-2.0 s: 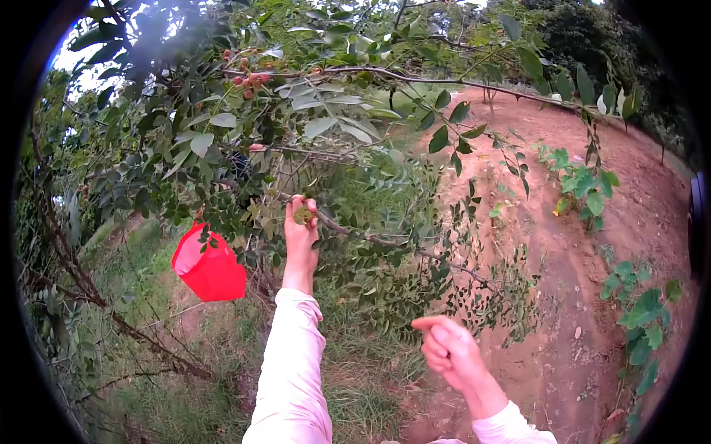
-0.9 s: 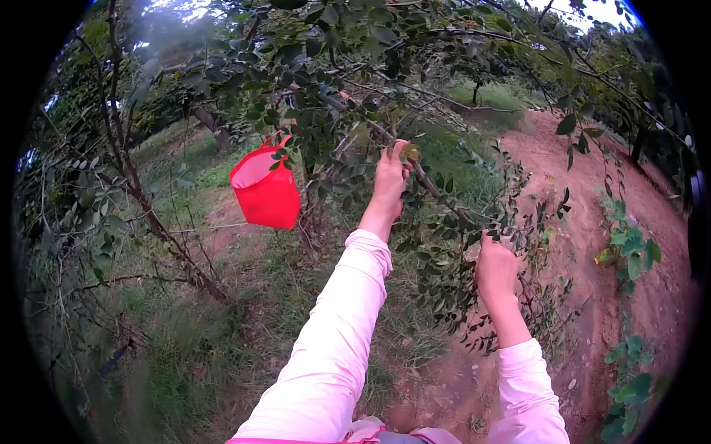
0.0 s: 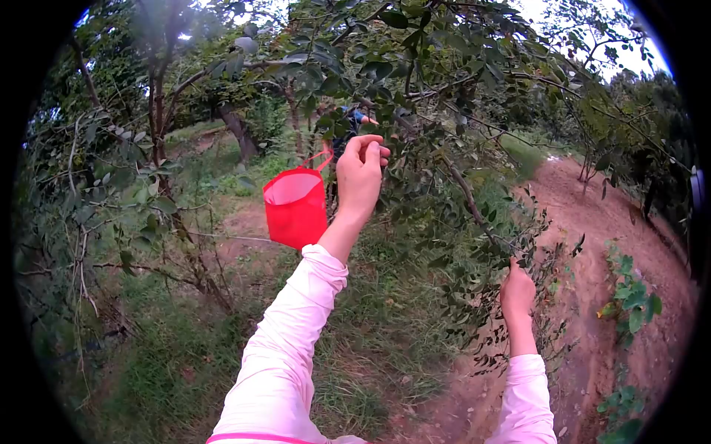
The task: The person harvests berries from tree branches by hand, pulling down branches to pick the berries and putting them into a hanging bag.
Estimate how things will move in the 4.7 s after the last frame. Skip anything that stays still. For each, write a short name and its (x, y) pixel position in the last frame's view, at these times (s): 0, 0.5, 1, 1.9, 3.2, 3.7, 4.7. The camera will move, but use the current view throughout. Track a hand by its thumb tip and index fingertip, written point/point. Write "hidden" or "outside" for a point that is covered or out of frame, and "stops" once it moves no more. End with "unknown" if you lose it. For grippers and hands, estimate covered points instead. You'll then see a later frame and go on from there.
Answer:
long leafy tree branch: (461, 183) (463, 182) (451, 165) (442, 157) (442, 168) (450, 173) (447, 168)
left hand: (376, 144)/(381, 141) (374, 122)/(381, 105) (398, 120)/(396, 109) (400, 137)/(399, 129) (397, 145)/(397, 130) stops
right hand: (514, 275)/(514, 260) (515, 275)/(516, 257) (511, 271)/(512, 257) (509, 227)/(502, 223) (490, 153)/(491, 140) (480, 147)/(482, 137) (472, 153)/(470, 156)

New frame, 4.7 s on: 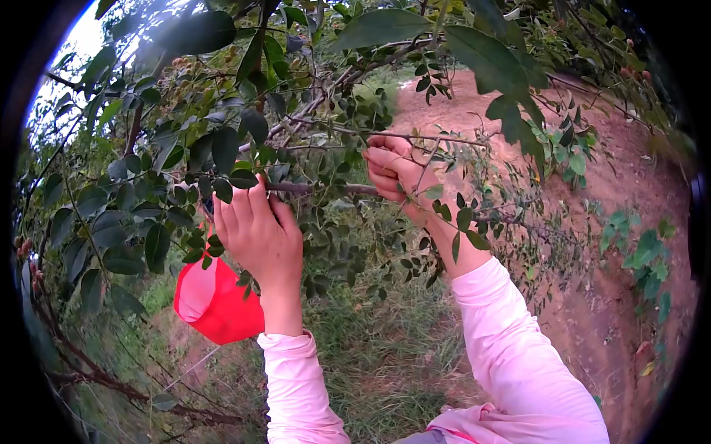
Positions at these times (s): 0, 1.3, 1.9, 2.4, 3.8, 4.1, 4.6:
long leafy tree branch: (350, 189) (293, 183) (380, 197) (377, 198) (312, 190) (305, 185) (292, 177)
handful of berries with leaves: (370, 149) (273, 178) (210, 91) (197, 82) (318, 229) (315, 267) (284, 212)
left hand: (270, 198)/(258, 179) (281, 197)/(267, 180) (283, 198)/(263, 176) (283, 201)/(258, 178) (292, 206)/(275, 179) (278, 197)/(263, 176) (276, 191)/(261, 176)
right hand: (372, 149)/(370, 152) (252, 112)/(219, 145) (224, 93)/(220, 101) (224, 69)/(216, 100) (327, 180)/(320, 212) (328, 204)/(313, 245) (288, 166)/(252, 199)

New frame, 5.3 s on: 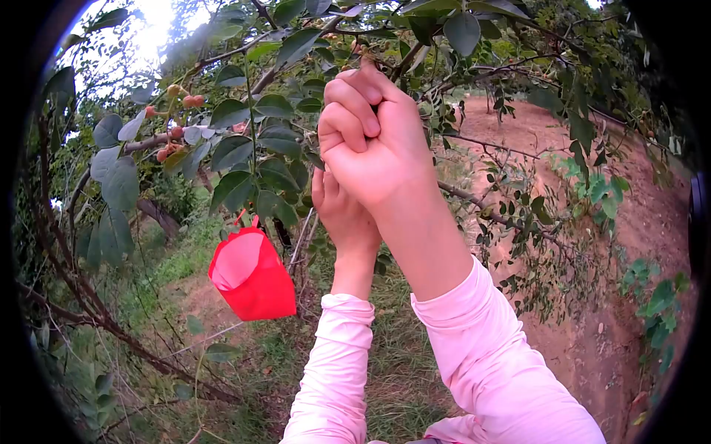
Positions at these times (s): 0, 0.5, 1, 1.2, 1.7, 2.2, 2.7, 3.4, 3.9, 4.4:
long leafy tree branch: (447, 188) (445, 189) (451, 192) (479, 213) (418, 169) (405, 168) (408, 164) (390, 178) (355, 150) (372, 157)
handful of berries with leaves: (367, 61) (363, 54) (360, 95) (384, 121) (433, 239) (444, 362) (437, 377) hidden hidden hidden
left hand: (384, 178)/(361, 152) (383, 182)/(359, 156) (377, 177)/(360, 153) (373, 177)/(359, 156) (366, 166)/(356, 145) (365, 168)/(354, 148) (363, 165)/(352, 145) (349, 163)/(335, 141) (343, 157)/(330, 136) (349, 158)/(337, 136)
right hand: (370, 59)/(377, 92) (367, 49)/(365, 73) (372, 89)/(370, 103) (403, 118)/(402, 135) (437, 225)/(436, 242) (446, 342)/(444, 358) (428, 358)/(420, 369) (363, 391)/(361, 398) (229, 240)/(232, 247) (288, 280)/(285, 288)

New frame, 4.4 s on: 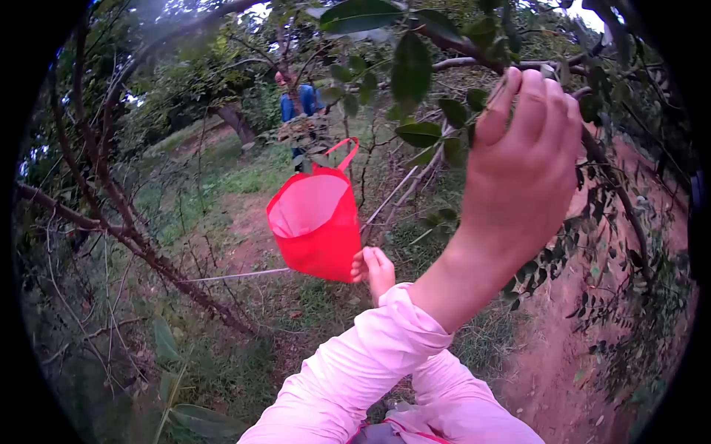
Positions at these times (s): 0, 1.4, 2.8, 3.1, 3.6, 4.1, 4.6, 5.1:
long leafy tree branch: (605, 166) (652, 187) (630, 145) (626, 151) (639, 199) (678, 228) (662, 199) (650, 185)
left hand: (568, 145)/(562, 99) (595, 141)/(600, 91) (601, 150)/(601, 88) (592, 145)/(592, 90) (593, 151)/(592, 101) (631, 144)/(617, 102) (612, 149)/(607, 103) (595, 132)/(594, 87)
right hand: (366, 255)/(357, 263) (542, 427)/(546, 416) unknown

